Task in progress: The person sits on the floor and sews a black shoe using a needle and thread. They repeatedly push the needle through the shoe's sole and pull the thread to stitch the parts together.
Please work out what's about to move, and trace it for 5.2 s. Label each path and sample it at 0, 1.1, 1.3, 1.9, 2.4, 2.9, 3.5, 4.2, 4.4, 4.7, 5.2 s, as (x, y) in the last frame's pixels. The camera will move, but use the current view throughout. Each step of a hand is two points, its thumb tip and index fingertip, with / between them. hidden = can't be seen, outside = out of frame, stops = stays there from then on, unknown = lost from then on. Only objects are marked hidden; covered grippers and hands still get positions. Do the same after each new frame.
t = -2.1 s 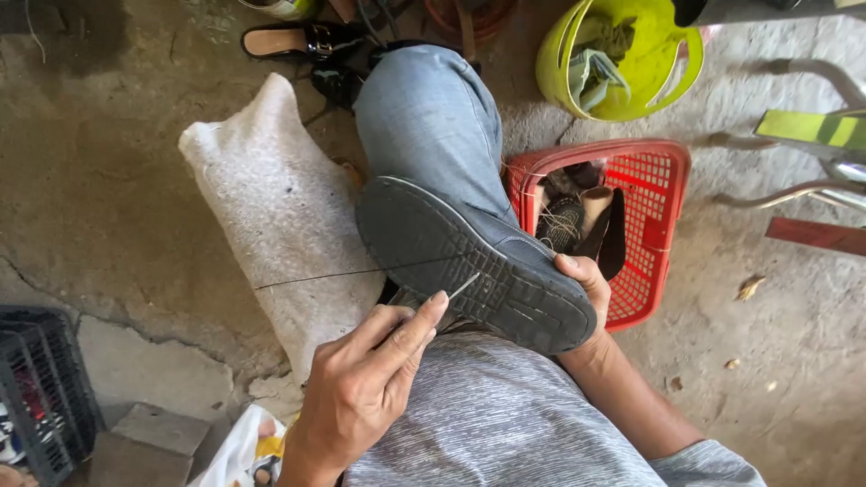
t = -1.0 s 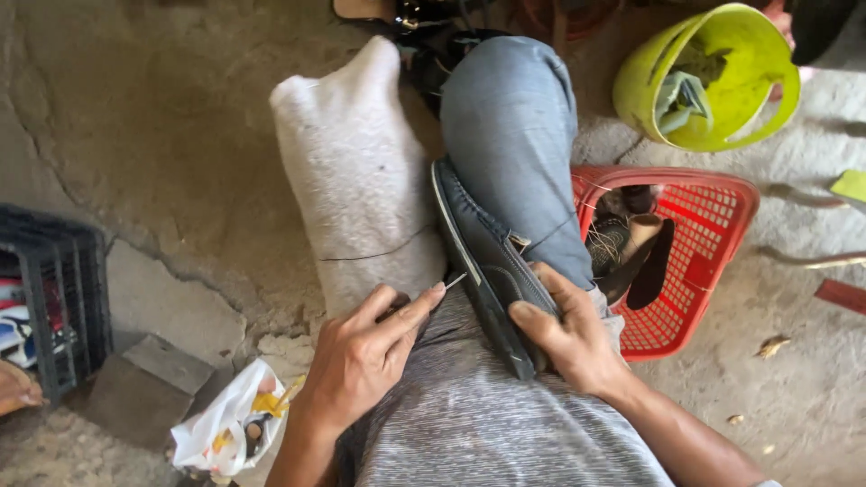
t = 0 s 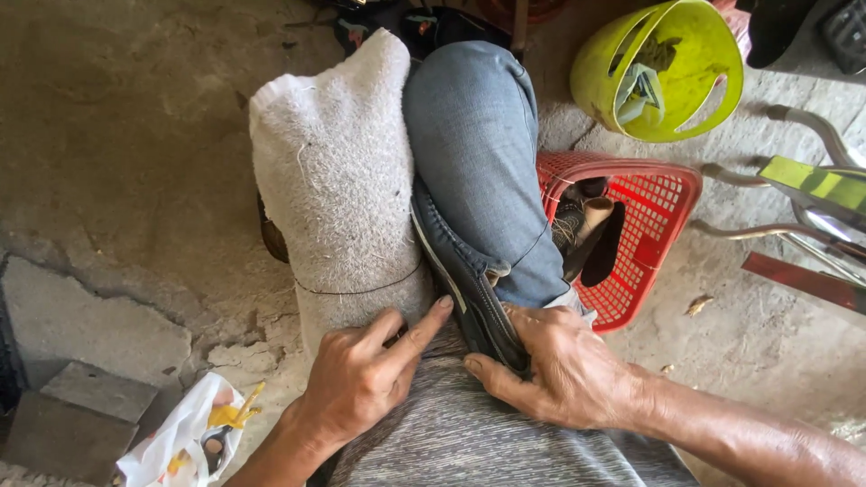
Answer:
black loafer shoe: (470, 280) (375, 291) (358, 290) (442, 295) (442, 288) (454, 300) (460, 295) (462, 286) stops
left hand: (408, 339)/(446, 302) (336, 302)/(347, 282) (318, 294)/(328, 277) (406, 313)/(412, 303) (384, 305)/(401, 288) (422, 326)/(372, 331) (382, 335)/(394, 312) (386, 320)/(390, 280) (421, 312)/(406, 300) (418, 310)/(365, 328) (374, 312)/(378, 299)
right hand: (472, 363)/(512, 358) (470, 321)/(474, 273) (478, 350)/(465, 325) (498, 311)/(482, 292) (453, 313)/(439, 271) (487, 315)/(473, 278) (527, 317)/(432, 294) (503, 310)/(421, 284) (500, 309)/(422, 285) (501, 309)/(418, 286) (521, 293)/(417, 265)

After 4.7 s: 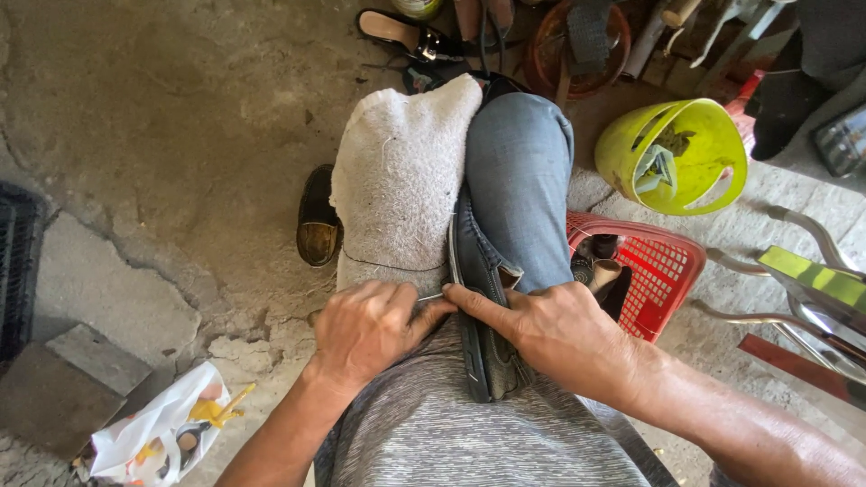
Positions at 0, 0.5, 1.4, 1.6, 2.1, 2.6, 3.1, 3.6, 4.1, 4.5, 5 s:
black loafer shoe: (483, 298) (487, 297) (498, 300) (498, 300) (493, 293) (492, 293) (490, 305) (483, 296) (501, 294) stops
sewing awl needle: (428, 298) (437, 292) (399, 309) (376, 305) (404, 313) (432, 321) (457, 328) (459, 331) (488, 332) hidden hidden
black thread: (392, 266) (392, 266) (411, 301) (403, 279) (392, 270) (384, 282) (389, 273) (388, 276) (391, 286) (371, 284) (326, 302)
left hand: (451, 306)/(400, 315) (413, 301)/(419, 289) (384, 320)/(388, 334) (361, 322)/(362, 342) (433, 317)/(437, 310) (415, 421)/(381, 454) (447, 314)/(436, 312) (437, 301)/(447, 279) (479, 298)/(492, 280) (495, 317)/(493, 322) (186, 348)/(161, 350)
right hand: (524, 320)/(455, 285) (543, 308)/(457, 266) (565, 344)/(557, 311) (587, 362)/(582, 375) (481, 404)/(492, 294) (484, 399)/(489, 315) (636, 328)/(624, 339) (488, 341)/(491, 331) (560, 334)/(548, 332) (559, 332)/(550, 332) (563, 324)/(560, 333)

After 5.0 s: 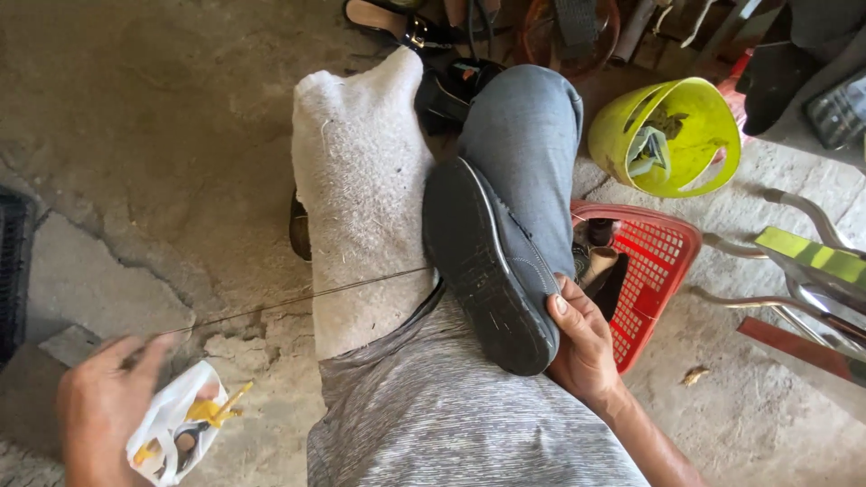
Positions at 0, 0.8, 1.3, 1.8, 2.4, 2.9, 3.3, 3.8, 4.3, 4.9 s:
black loafer shoe: (490, 266) (480, 262) (484, 266) (484, 266) (484, 266) (484, 266) (497, 261) (539, 272) stops
sewing awl needle: hidden hidden (433, 322) (415, 316) (414, 309) (433, 324) (454, 325) (487, 343) (565, 278) (562, 282)
black thread: (318, 294) (325, 297) (339, 294) (330, 290) (326, 285) (338, 283) (418, 270) stops
left hand: (173, 339)/(148, 341) (433, 299)/(423, 256) (424, 303)/(436, 294) (428, 304)/(445, 289) (424, 298)/(446, 282) (441, 295)/(457, 276) (473, 291)/(478, 268) (516, 308)/(520, 295) (519, 324)/(549, 285) (509, 318)/(553, 288)
right hand: (553, 298)/(551, 308) (512, 311)/(512, 305) (630, 270)/(619, 290) (591, 277)/(598, 261) (641, 276)/(612, 310) (580, 307)/(590, 339) (524, 316)/(521, 288) (625, 295)/(584, 272) (621, 293)/(586, 274) (621, 295)/(582, 287)

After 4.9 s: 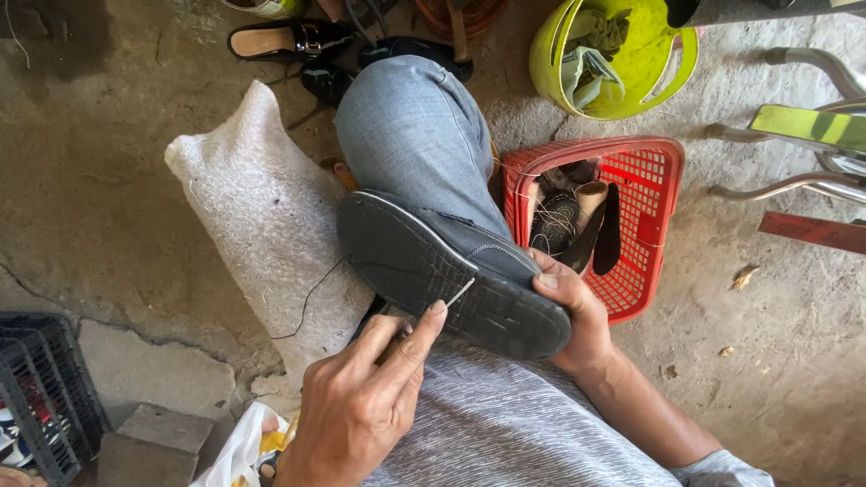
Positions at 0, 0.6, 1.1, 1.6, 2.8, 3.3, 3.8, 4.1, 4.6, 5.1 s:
black loafer shoe: (453, 276) (418, 290) (402, 287) (402, 288) (327, 313) (351, 318) (389, 303) (385, 308) stops
sewing awl needle: (456, 295) (397, 320) hidden hidden hidden hidden hidden hidden hidden hidden
left hand: (412, 348)/(441, 309) (367, 361)/(384, 324) (372, 351)/(389, 311) (383, 342)/(389, 308) (279, 337)/(285, 319) (305, 349)/(303, 333) (330, 347)/(343, 318) (346, 345)/(343, 319) (344, 343)/(343, 324) (340, 339)/(343, 322)
right hand: (539, 279)/(507, 276) (433, 363)/(457, 352) (413, 373)/(446, 353) (414, 368)/(432, 340) (586, 189)/(607, 198) (456, 296)/(447, 290) (430, 308)/(418, 269) (446, 342)/(431, 303) (460, 385)/(447, 379) (399, 314)/(379, 298)

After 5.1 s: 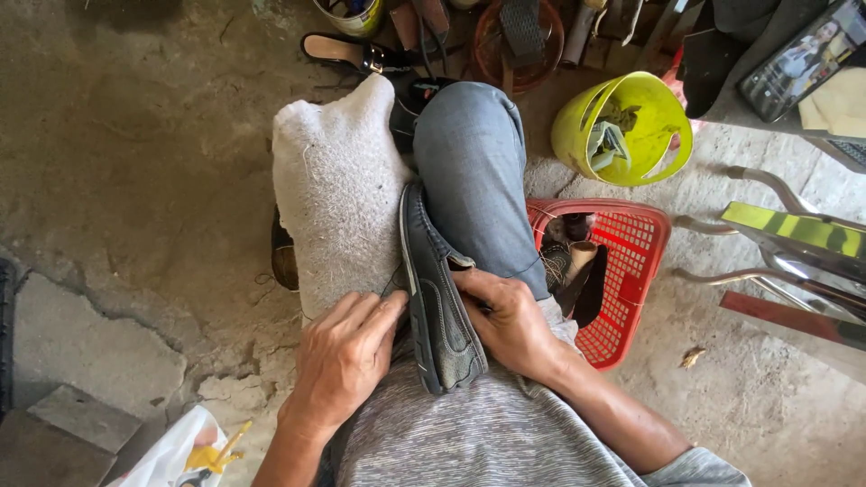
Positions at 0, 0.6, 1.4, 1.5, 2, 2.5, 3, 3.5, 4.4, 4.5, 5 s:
black loafer shoe: (438, 292) (445, 283) (456, 276) (456, 276) (457, 264) (463, 265) (464, 275) (472, 265) (469, 265) (467, 268) (457, 274)
sewing awl needle: hidden (407, 288) (350, 329) (334, 332) (432, 294) (423, 293) (439, 293) (457, 293) (461, 283) (445, 281) hidden
black thread: hidden hidden (385, 297) (388, 292) (312, 320) (398, 271) (365, 321) (385, 270) (332, 332) (332, 334) (307, 327)
left hand: (393, 311)/(401, 293) (417, 317)/(403, 286) (382, 323)/(362, 347) (371, 320)/(365, 348) (421, 302)/(424, 290) (412, 311)/(422, 303) (428, 374)/(405, 402) (421, 325)/(432, 340) (450, 273)/(453, 266) (444, 292)/(449, 290) outside
right hand: (453, 296)/(438, 278) (483, 285)/(458, 274) (547, 319)/(526, 317) (561, 331)/(547, 336) (458, 367)/(480, 276) (488, 348)/(498, 296) (474, 357)/(508, 320) (548, 321)/(524, 278) (522, 335)/(516, 294) (499, 345)/(503, 292) (512, 336)/(492, 292)

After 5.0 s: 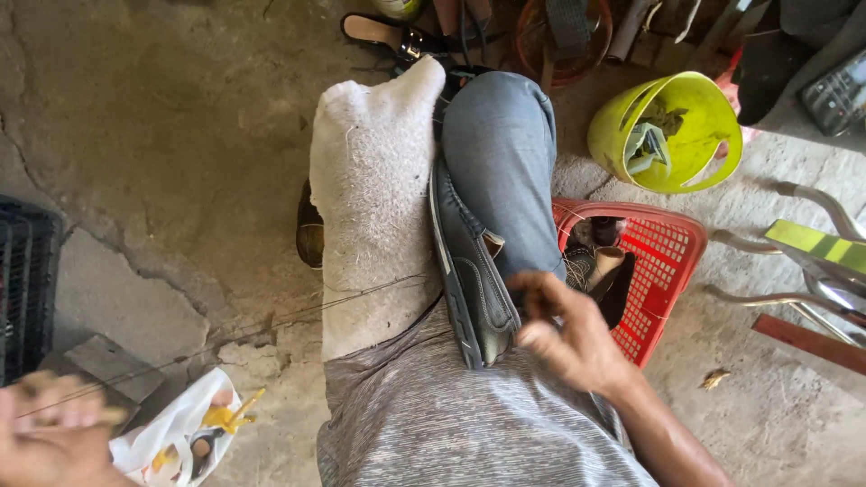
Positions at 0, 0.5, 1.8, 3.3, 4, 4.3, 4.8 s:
black loafer shoe: (472, 268) (472, 268) (472, 268) (505, 263) (486, 269) (478, 264) (479, 260)
sewing awl needle: hidden hidden (432, 308) (523, 301) (471, 304) hidden hidden
black thread: (325, 304) (374, 289) (342, 292) (395, 284) stops
left hand: (7, 393)/(30, 420) (116, 333)/(100, 337) (443, 294)/(454, 283) (476, 342)/(509, 306) (433, 338)/(464, 301) (443, 332)/(474, 297) (446, 327)/(474, 295)
right hand: (527, 334)/(510, 288) (675, 279)/(678, 316) (563, 299)/(598, 322) (587, 352)/(549, 284) (489, 349)/(530, 338) (490, 342)/(509, 322) (495, 337)/(501, 295)

